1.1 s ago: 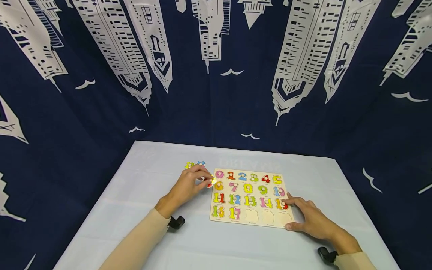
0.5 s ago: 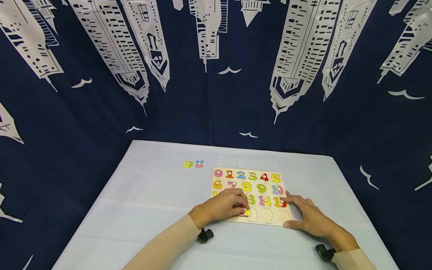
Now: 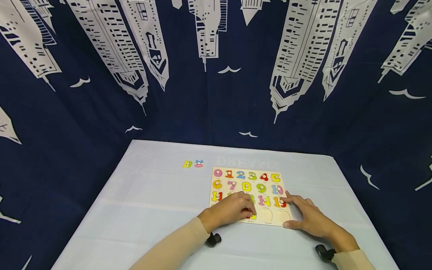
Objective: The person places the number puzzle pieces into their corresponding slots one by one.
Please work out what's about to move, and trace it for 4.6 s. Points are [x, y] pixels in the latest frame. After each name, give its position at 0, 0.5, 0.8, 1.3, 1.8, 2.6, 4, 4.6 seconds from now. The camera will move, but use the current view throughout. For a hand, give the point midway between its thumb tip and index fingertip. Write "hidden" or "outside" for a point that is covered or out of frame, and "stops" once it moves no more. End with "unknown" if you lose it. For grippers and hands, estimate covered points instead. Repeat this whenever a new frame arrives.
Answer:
green and yellow number 19 piece: [188, 164] [188, 164] [188, 164] [188, 164] [187, 164] [192, 165] [266, 214] [267, 214]
left hand: [258, 214] [258, 215] [256, 213] [226, 178] [195, 163] [198, 164] [273, 213] [274, 216]

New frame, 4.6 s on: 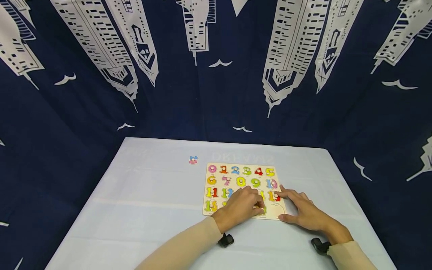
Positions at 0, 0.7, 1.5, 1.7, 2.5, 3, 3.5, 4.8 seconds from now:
blue and pink number 20 piece: [193, 160] [193, 160] [192, 163] [192, 164] [198, 165] [220, 172] [249, 191] [278, 211]
left hand: [268, 211] [230, 170] [199, 162] [200, 163] [204, 165] [227, 172] [255, 190] [284, 210]

